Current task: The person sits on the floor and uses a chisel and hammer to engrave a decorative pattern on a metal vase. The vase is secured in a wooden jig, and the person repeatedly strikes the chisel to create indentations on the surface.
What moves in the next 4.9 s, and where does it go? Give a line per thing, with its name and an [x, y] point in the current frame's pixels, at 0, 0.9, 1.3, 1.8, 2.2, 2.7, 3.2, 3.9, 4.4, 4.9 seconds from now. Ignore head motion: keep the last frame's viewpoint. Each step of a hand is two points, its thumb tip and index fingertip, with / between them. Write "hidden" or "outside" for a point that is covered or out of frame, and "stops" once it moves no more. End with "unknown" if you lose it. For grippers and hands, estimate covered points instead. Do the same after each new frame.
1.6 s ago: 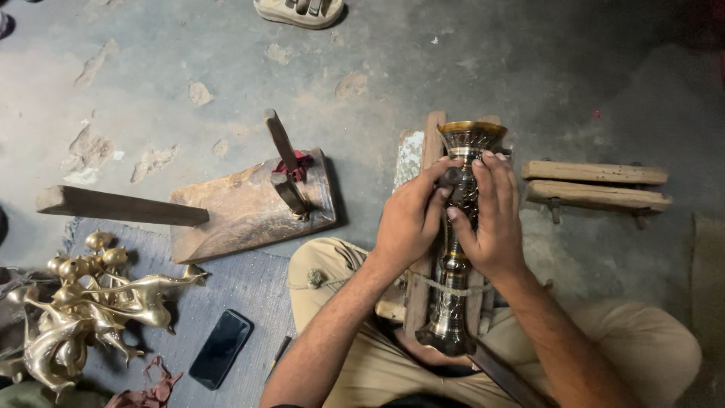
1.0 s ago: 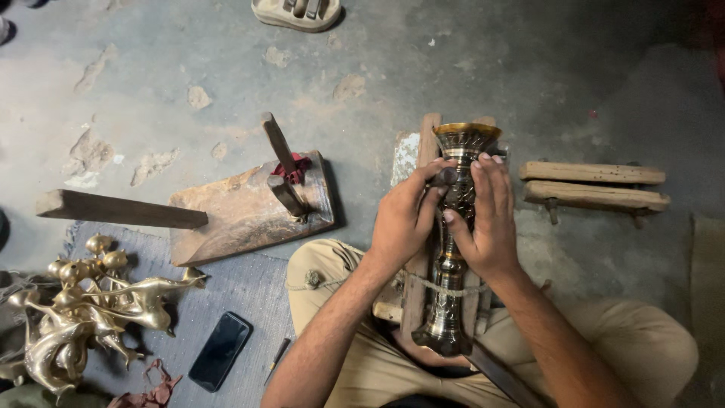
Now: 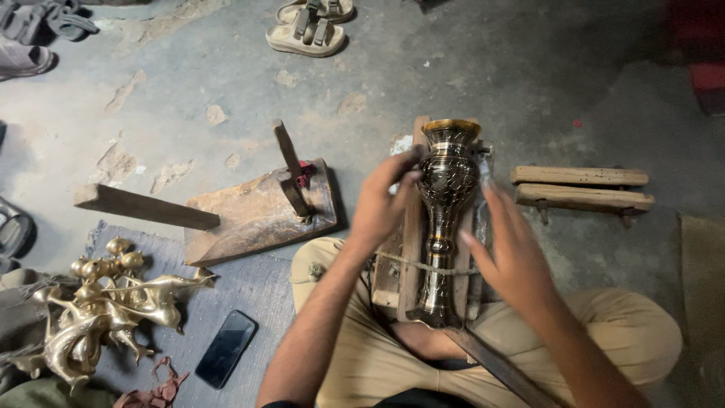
dark-handled engraving chisel: [415, 156] [481, 127] [526, 150] [530, 151] [521, 153] [518, 153] [517, 153] [524, 149] [502, 168] [499, 167]
wooden mallet stick: [498, 367] [588, 333] [615, 260] [638, 189] [590, 192] [601, 205] [630, 214] [595, 199] [534, 225] [590, 192]
left hand: [415, 173]/[415, 157] [482, 167]/[482, 121] [504, 177]/[524, 148] [500, 169]/[527, 144] [495, 168]/[519, 147] [490, 167]/[516, 149] [486, 166]/[513, 150] [496, 166]/[521, 144] [477, 183]/[498, 157] [474, 183]/[497, 159]
right hand: [462, 236]/[487, 185] [542, 366]/[556, 334] [577, 319]/[600, 295] [574, 219]/[593, 223] [580, 242]/[607, 247] [582, 248]/[600, 255] [585, 247]/[603, 250] [592, 247]/[614, 251] [556, 276]/[573, 236] [584, 252]/[608, 235]

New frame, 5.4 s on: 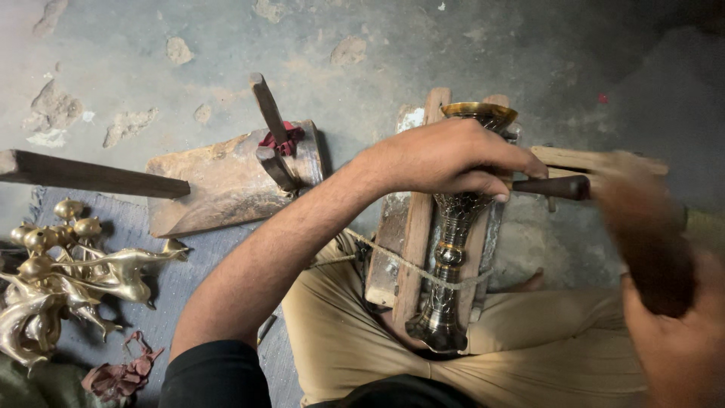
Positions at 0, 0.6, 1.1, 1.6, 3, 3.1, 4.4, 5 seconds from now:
dark-handled engraving chisel: [548, 187] [557, 181] [518, 219] [516, 210] [500, 226] [503, 227] [494, 211] hidden
wooden mallet stick: [646, 238] [708, 303] [593, 239] [661, 246] [680, 251] outside [616, 226] [612, 255]
left hand: [508, 201]/[544, 174] [516, 199]/[550, 168] [490, 229]/[513, 200] [488, 224]/[513, 196] [479, 236]/[496, 207] [478, 235]/[496, 208] [475, 226]/[486, 200] [480, 238]/[488, 218]
right hand: [628, 282]/[656, 273] [654, 290]/[688, 292] [622, 304]/[667, 268] [638, 283]/[684, 266] [682, 300]/[706, 263] [673, 296]/[699, 259] [683, 294]/[707, 247] [699, 311]/[719, 256]

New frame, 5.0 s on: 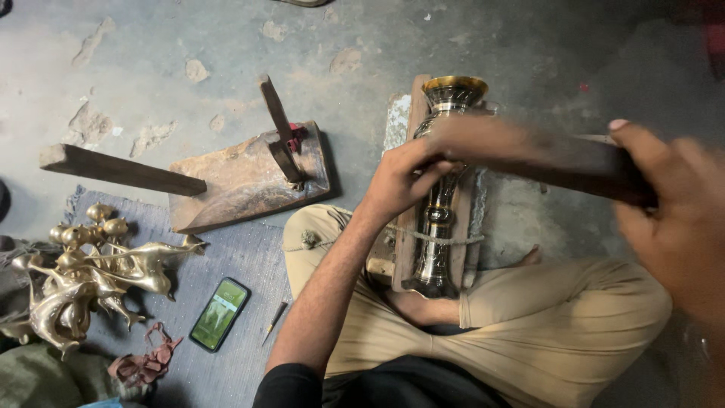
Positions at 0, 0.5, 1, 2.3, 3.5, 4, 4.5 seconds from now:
dark-handled engraving chisel: hidden hidden [454, 151] [446, 148] [434, 146] [438, 146] [442, 146]
wooden mallet stick: [546, 159] [531, 156] [558, 147] [590, 146] [529, 124] [532, 102] [535, 80]
right hand: [617, 193]/[617, 138] [602, 176]/[612, 126] [607, 187]/[605, 131] [646, 170]/[659, 128] [585, 165]/[578, 106] unknown

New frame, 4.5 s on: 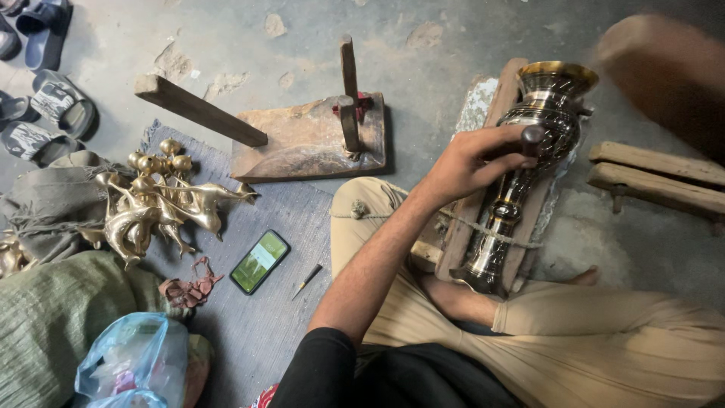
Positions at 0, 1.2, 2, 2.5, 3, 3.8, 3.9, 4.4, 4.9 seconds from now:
dark-handled engraving chisel: [530, 139] [519, 130] [578, 152] [573, 152] [587, 142] [456, 121] [460, 122] [599, 133] [623, 143]
wooden mallet stick: [674, 79] [538, 252] [696, 175] [681, 179] outside [480, 343] [466, 337] [637, 221] outside
left hand: [520, 163]/[531, 136] [528, 157]/[529, 122] [554, 170]/[572, 141] [560, 166]/[581, 134] [569, 168]/[586, 132] [478, 143]/[466, 116] [479, 151]/[469, 123] [582, 163]/[604, 119] [588, 165]/[630, 129]
right hand: [640, 215]/[649, 151] [530, 294]/[550, 275] [719, 221]/outside outside outside [535, 306]/[523, 288] [520, 302]/[503, 285] [582, 267]/[610, 249] [674, 241]/[718, 234]

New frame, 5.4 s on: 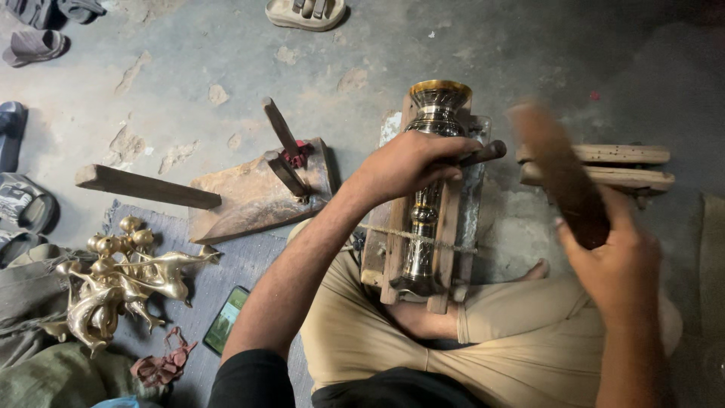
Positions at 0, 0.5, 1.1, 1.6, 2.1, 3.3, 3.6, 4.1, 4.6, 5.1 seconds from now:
dark-handled engraving chisel: [481, 154] [481, 157] [478, 164] [395, 139] [400, 138] [443, 152] [445, 148] [443, 151] [360, 158] [405, 147]
wooden mallet stick: [562, 176] [556, 183] [571, 211] [399, 354] [365, 358] [522, 150] [549, 142] [539, 156] [401, 342] [411, 305]
left hand: [458, 177]/[478, 144] [459, 178]/[481, 145] [453, 180]/[474, 152] [405, 174]/[397, 137] [414, 168]/[403, 132] [434, 177]/[435, 145] [436, 176]/[438, 141] [435, 174]/[436, 143] [380, 173]/[365, 150] [416, 170]/[406, 145]
right hand: [561, 225]/[594, 192] [563, 229]/[594, 201] [562, 246]/[592, 221] [454, 317]/[436, 298] [426, 305]/[415, 296] [571, 191]/[576, 137] [571, 188]/[573, 131] [570, 187]/[587, 139] [449, 308]/[429, 285] [458, 281]/[451, 254]

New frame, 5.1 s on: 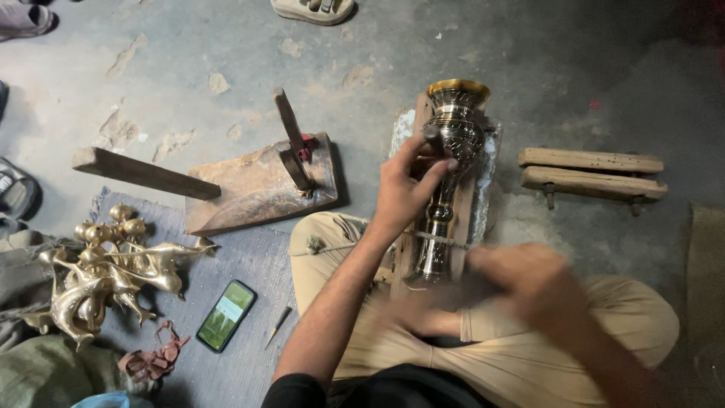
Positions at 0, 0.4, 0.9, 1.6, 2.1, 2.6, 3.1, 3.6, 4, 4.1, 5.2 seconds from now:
dark-handled engraving chisel: [435, 141] [437, 151] [433, 164] [430, 168] [434, 162] [436, 166] hidden hidden hidden hidden [361, 154]
wooden mallet stick: [436, 300] [566, 120] [517, 143] [519, 151] [518, 146] [528, 138] [541, 182] [538, 195] [534, 185] [537, 190] [404, 320]
left hand: [445, 164]/[436, 138] [443, 169]/[441, 144] [444, 170]/[442, 153] [445, 169]/[442, 153] [443, 169]/[439, 153] [445, 171]/[442, 156] [449, 181]/[447, 164] [450, 182]/[454, 169] [448, 183]/[453, 165] [451, 181]/[454, 165] [386, 161]/[365, 148]
right hand: [485, 277]/[478, 250] [579, 184]/[598, 129] [588, 175]/[571, 114] [594, 175]/[567, 123] [589, 175]/[577, 116] [609, 173]/[588, 116] [626, 191]/[604, 151] [626, 196]/[603, 164] [626, 194]/[597, 159] [631, 194]/[597, 161] [464, 310]/[445, 282]

